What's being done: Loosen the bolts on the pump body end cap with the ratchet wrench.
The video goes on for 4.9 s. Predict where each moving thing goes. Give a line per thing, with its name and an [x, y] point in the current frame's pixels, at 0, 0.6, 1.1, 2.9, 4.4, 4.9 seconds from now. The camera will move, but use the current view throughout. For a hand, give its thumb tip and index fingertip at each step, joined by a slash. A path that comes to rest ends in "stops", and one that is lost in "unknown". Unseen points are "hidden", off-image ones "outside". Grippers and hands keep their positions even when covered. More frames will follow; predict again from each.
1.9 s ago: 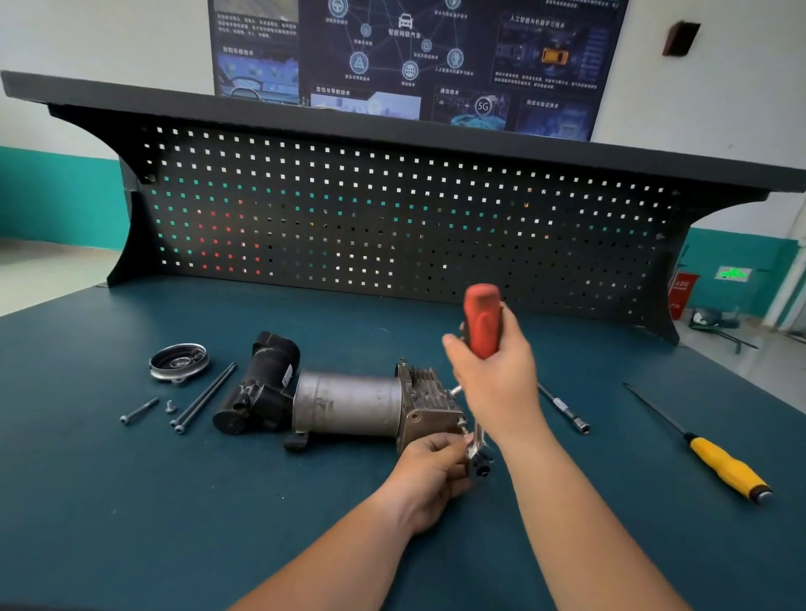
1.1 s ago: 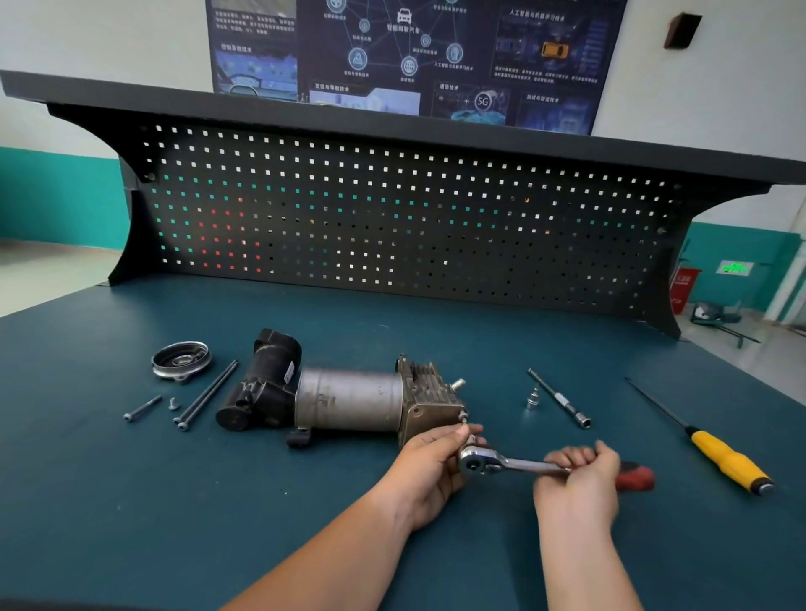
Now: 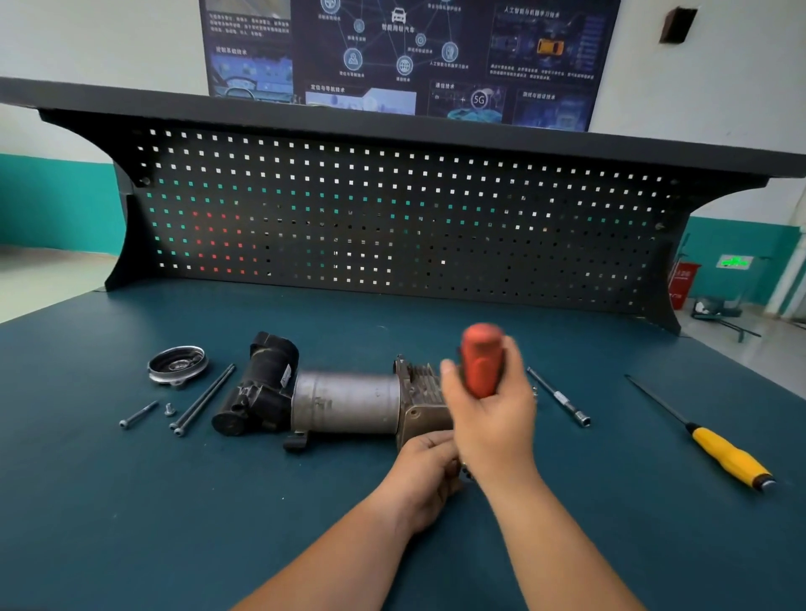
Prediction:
red-handled ratchet wrench: [477, 397] [559, 446] [463, 377] [453, 399] [517, 385] [600, 438]
right hand: [444, 362]/[461, 351] [583, 413]/[594, 428] [428, 351]/[438, 344] [417, 377]/[431, 365] [489, 346]/[509, 347] [612, 383]/[631, 401]

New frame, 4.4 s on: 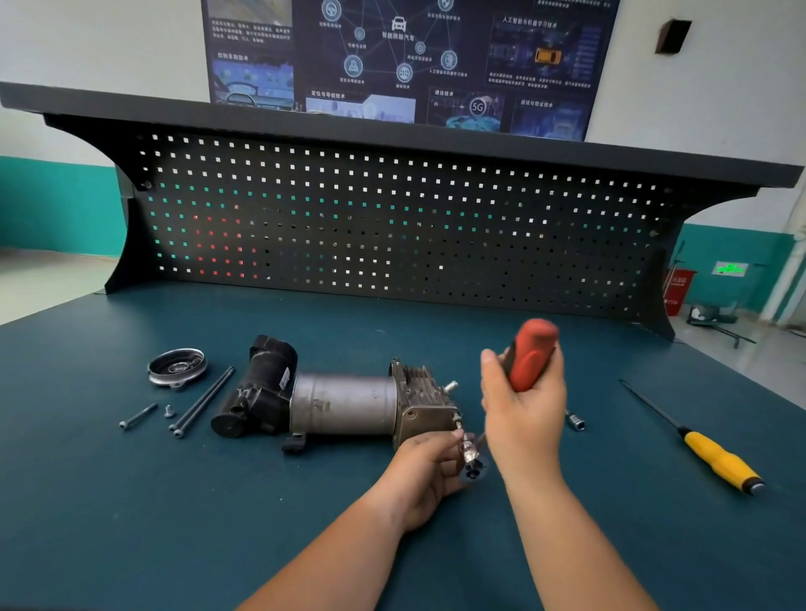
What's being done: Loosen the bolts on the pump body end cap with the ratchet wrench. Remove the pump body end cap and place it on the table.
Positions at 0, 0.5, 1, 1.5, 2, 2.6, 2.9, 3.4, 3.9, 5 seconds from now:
red-handled ratchet wrench: [511, 388] [593, 441] [583, 451] [561, 469] [571, 466] stops
grey metal pump body with cylindrical motor: [373, 407] [373, 407] [373, 407] [373, 407] [373, 407] [373, 407] [373, 407] [373, 407] [373, 407] [383, 457]
short silver bolt: hidden [456, 417] [456, 417] [456, 417] [453, 420] [436, 435] [243, 457] [134, 417] hidden [139, 432]
left hand: [466, 436]/[481, 441] [469, 457]/[486, 444] [534, 537]/[545, 489] [521, 520]/[534, 504] [447, 447]/[461, 411] [435, 447]/[432, 446] [244, 469]/[240, 475] [137, 420]/[141, 413] [150, 419]/[145, 394] [333, 438]/[325, 378]
right hand: [484, 350]/[503, 351] [604, 387]/[623, 405] [586, 427]/[609, 444] [580, 442]/[618, 427] [450, 426]/[455, 415] [440, 454]/[437, 443] [251, 471]/[242, 464] [144, 430]/[134, 415] [208, 458]/[184, 458] [408, 495]/[425, 445]

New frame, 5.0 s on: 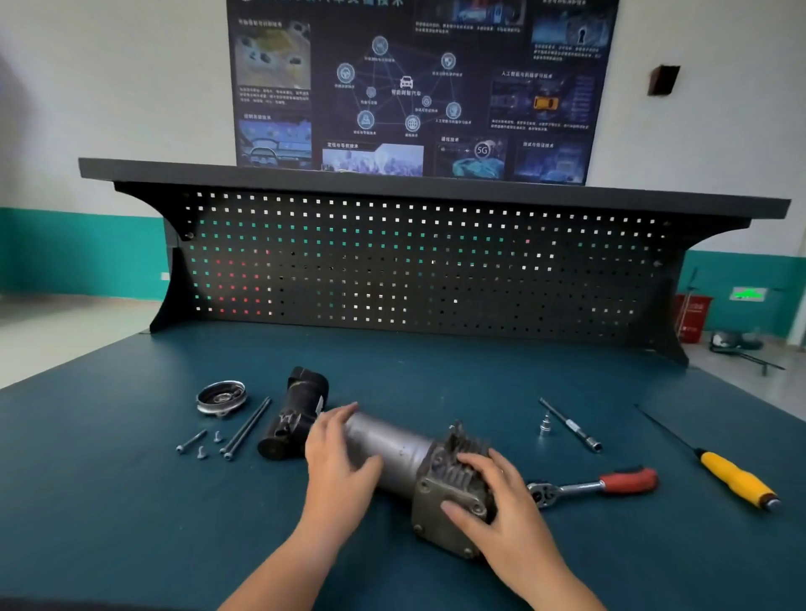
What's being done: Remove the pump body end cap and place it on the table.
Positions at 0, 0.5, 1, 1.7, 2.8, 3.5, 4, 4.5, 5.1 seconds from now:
grey metal pump body with cylindrical motor: [416, 471] [411, 474] [417, 494] [364, 445] [407, 432] [401, 439] [432, 428] [460, 447] [436, 440]
left hand: [370, 455]/[361, 402] [346, 437]/[334, 430] [348, 525]/[340, 447] [326, 410]/[325, 357] [440, 405]/[395, 357] [438, 430]/[387, 362] [490, 422]/[455, 353] [513, 471]/[513, 382] [471, 476]/[490, 411]
right hand: [439, 507]/[453, 460] [446, 507]/[453, 465] [472, 533]/[465, 474] [405, 498]/[412, 460] [412, 511]/[430, 445] [466, 467]/[441, 426] [420, 417]/[426, 325] [504, 447]/[512, 410] [479, 463]/[493, 428]

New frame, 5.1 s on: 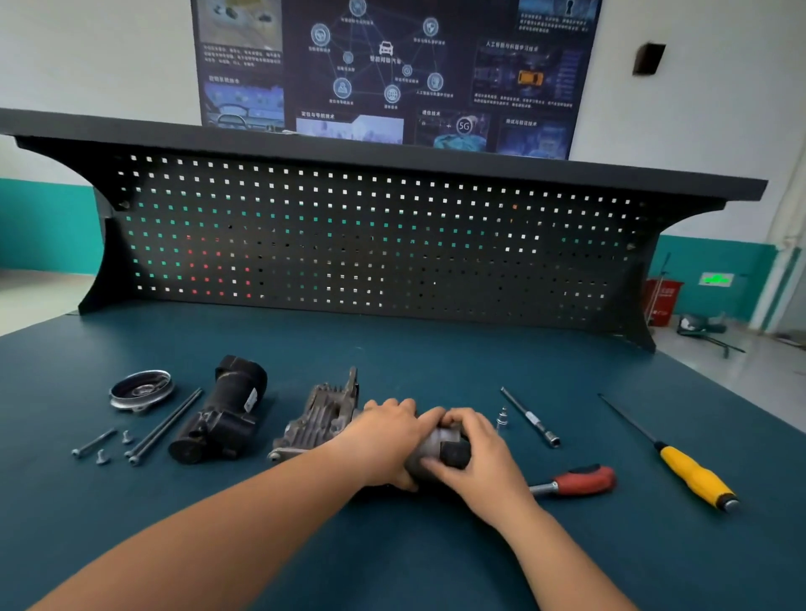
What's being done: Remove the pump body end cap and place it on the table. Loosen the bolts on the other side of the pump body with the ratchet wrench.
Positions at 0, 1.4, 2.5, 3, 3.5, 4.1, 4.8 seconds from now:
red-handled ratchet wrench: [550, 488] [550, 488] [468, 585] [366, 516] [324, 519] [350, 547] [364, 522]
grey metal pump body with cylindrical motor: [374, 441] [394, 440] [402, 440] stops
left hand: [414, 478]/[439, 405] [323, 431]/[335, 405] [387, 495]/[369, 525] [329, 467]/[347, 495] [329, 484]/[338, 507] [324, 449]/[349, 469] [323, 445]/[340, 462]
right hand: [422, 466]/[438, 427] [455, 439]/[472, 431] [453, 578]/[458, 563] [383, 505]/[383, 491] [394, 514]/[386, 524] [328, 512]/[328, 499] [344, 507]/[337, 489]

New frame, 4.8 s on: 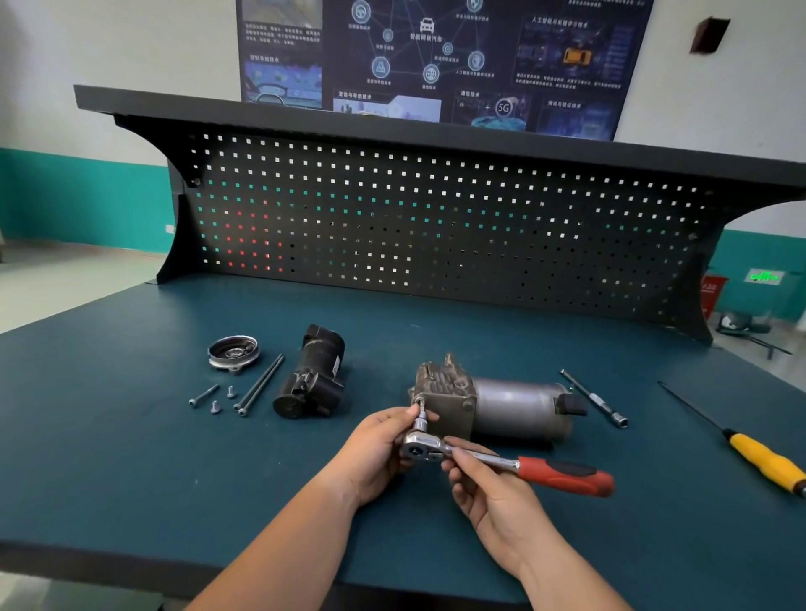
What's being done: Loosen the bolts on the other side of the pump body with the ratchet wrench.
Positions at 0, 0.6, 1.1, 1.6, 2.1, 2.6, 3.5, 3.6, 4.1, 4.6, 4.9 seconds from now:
red-handled ratchet wrench: [509, 464] [508, 457] [505, 447] [507, 447] [508, 453] [503, 453] [512, 440] [513, 434] [512, 422] [511, 398] [488, 374]
left hand: [422, 407]/[439, 422] [394, 406]/[404, 411] [425, 434]/[428, 383] [417, 411]/[429, 385] [416, 406]/[429, 384] [416, 408]/[419, 383] [430, 409]/[424, 431] [428, 408]/[427, 427] [432, 409]/[438, 427] [434, 410]/[438, 432] [427, 402]/[431, 432]
right hand: [450, 461]/[439, 445] [458, 448]/[444, 435] [460, 434]/[447, 423] [464, 435]/[454, 427] [455, 440]/[449, 433] [454, 434]/[447, 427] [454, 436]/[450, 430] [453, 432]/[449, 426] [517, 385]/[492, 381] [505, 371]/[493, 390] [472, 355]/[466, 382]

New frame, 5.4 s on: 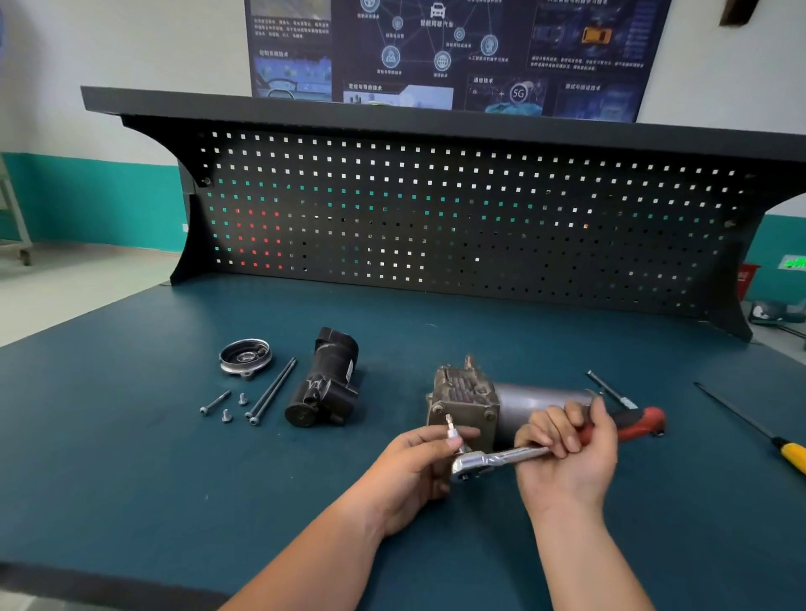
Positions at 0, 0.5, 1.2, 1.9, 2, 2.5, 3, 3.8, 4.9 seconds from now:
red-handled ratchet wrench: [560, 443] [543, 448] [540, 461] [539, 462] [544, 446] [547, 437] [538, 399] [541, 400] [540, 411]
grey metal pump body with cylindrical motor: [515, 408] [515, 408] [515, 408] [518, 411] [518, 411] [516, 410] [503, 420] [510, 411] [510, 411]
left hand: [474, 445]/[484, 440] [451, 434]/[467, 435] [441, 417]/[457, 425] [446, 441]/[441, 387] [446, 442]/[443, 390] [456, 445]/[442, 387] [442, 433]/[439, 386] [447, 417]/[452, 453] [444, 422]/[443, 441]
right hand: [594, 392]/[579, 421] [565, 399]/[569, 431] [599, 432]/[591, 430] [593, 431]/[596, 449] [589, 415]/[592, 433] [589, 399]/[590, 417] [552, 347]/[558, 371] [560, 348]/[566, 371] [584, 343]/[575, 377]

